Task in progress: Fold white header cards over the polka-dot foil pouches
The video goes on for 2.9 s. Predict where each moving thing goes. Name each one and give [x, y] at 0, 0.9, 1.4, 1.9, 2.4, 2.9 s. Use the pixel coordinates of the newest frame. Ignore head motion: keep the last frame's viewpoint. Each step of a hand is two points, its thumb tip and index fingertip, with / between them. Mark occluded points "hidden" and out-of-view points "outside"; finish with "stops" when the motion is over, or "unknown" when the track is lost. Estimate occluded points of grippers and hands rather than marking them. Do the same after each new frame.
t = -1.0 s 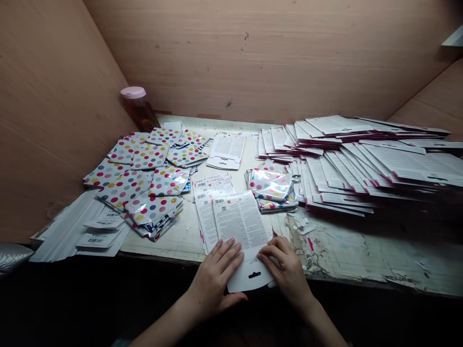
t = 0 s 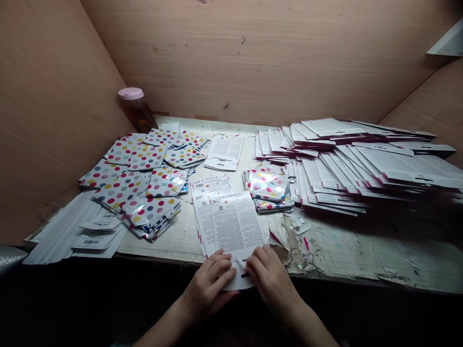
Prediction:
white printed card sleeve: [237, 237] [228, 234] [224, 229] [364, 183] hidden hidden
white printed card sleeve: [207, 202] [207, 202] [207, 202] [207, 202] [215, 221] [229, 210]
left hand: [238, 291]/[238, 273] [215, 278]/[228, 271] unknown
right hand: [253, 266]/[251, 271] [248, 279]/[240, 258] [227, 270]/[222, 261] [400, 237]/[380, 210] [348, 206]/[343, 191] [245, 244]/[240, 234]

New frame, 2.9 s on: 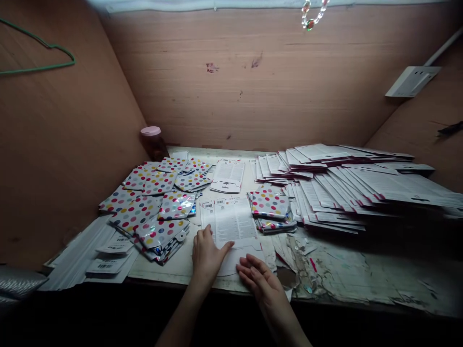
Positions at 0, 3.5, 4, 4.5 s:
white printed card sleeve: [234, 231] [229, 250] [224, 248] [250, 266]
polka-dot foil pouch: [270, 203] [237, 294] hidden hidden
left hand: [227, 242]/[214, 230] [229, 259]/[242, 253] [196, 231]/[234, 214] [231, 235]/[232, 229]
right hand: [252, 266]/[247, 256] [235, 285]/[232, 268] [243, 295]/[223, 283] [236, 293]/[235, 293]

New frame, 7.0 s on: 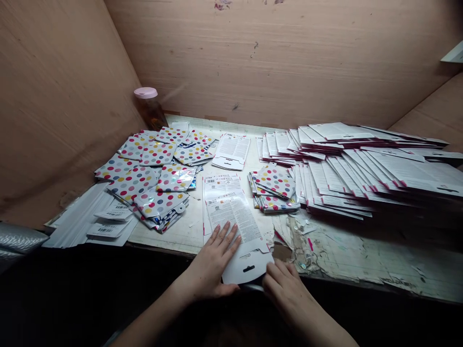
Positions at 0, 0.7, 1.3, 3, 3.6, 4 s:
white printed card sleeve: [239, 237] [232, 225] [415, 169] hidden hidden hidden
white printed card sleeve: [222, 187] [222, 187] [222, 187] hidden [197, 231] [193, 220]
polka-dot foil pouch: [273, 180] [273, 180] [273, 180] [271, 179] [266, 187] [256, 240]
left hand: [238, 290]/[245, 238] [225, 268]/[234, 254] [220, 215]/[195, 200] unknown
right hand: [270, 280]/[265, 286] [251, 255]/[245, 248] [414, 201]/[397, 180] [292, 198]/[282, 185] [279, 201]/[268, 200] [265, 255]/[255, 254]

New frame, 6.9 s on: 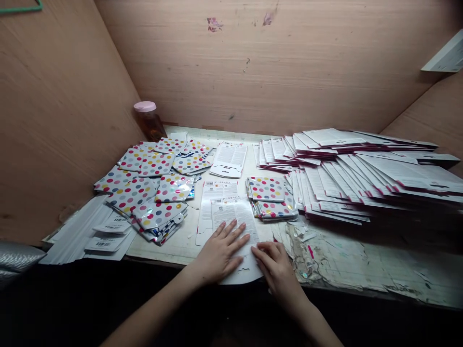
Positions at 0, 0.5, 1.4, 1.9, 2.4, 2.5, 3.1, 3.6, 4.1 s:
white printed card sleeve: [236, 237] [235, 237] [234, 234] [234, 234] [234, 237] [234, 234] [233, 232] [228, 243] [355, 133]
right hand: [260, 257]/[250, 247] [251, 249]/[251, 254] [251, 277]/[243, 274] [233, 273]/[230, 259] [256, 264]/[254, 270] [255, 266]/[254, 271] [249, 266]/[243, 264] [233, 279]/[224, 267] [370, 137]/[349, 135]

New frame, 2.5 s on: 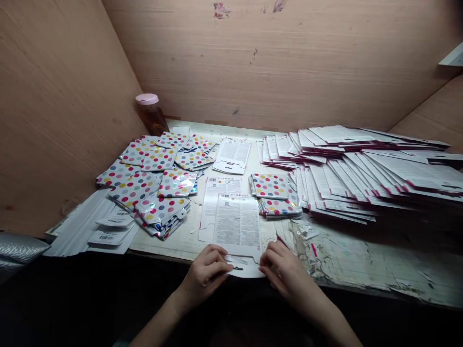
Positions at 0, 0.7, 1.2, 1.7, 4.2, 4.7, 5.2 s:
white printed card sleeve: [238, 231] [236, 228] [232, 240] [366, 131] hidden hidden hidden
white printed card sleeve: [214, 194] [214, 194] [214, 194] [214, 194] [178, 226] [216, 237] [246, 245]
polka-dot foil pouch: [271, 186] [271, 186] [271, 186] [271, 186] [259, 257] [235, 272] hidden
left hand: [227, 273]/[234, 273] [227, 259]/[232, 250] [211, 287]/[232, 284] unknown
right hand: [259, 263]/[258, 269] [252, 263]/[246, 261] [236, 276]/[228, 264] [382, 135]/[359, 132] [271, 280]/[253, 266] [251, 298]/[241, 275] [236, 292]/[233, 275]

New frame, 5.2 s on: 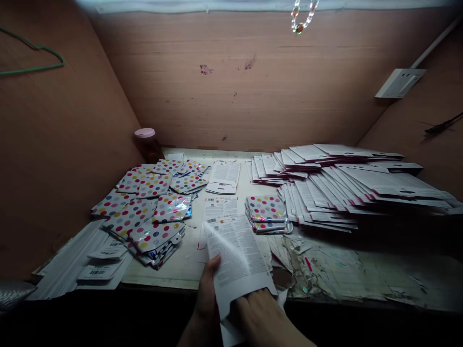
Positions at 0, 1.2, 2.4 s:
white printed card sleeve: [237, 262] [245, 272] [260, 244]
left hand: [221, 255]/[234, 242] [250, 342]/[249, 290] [223, 245]/[206, 215]
right hand: [233, 317]/[229, 298] [290, 321]/[282, 329] [290, 265]/[272, 242]

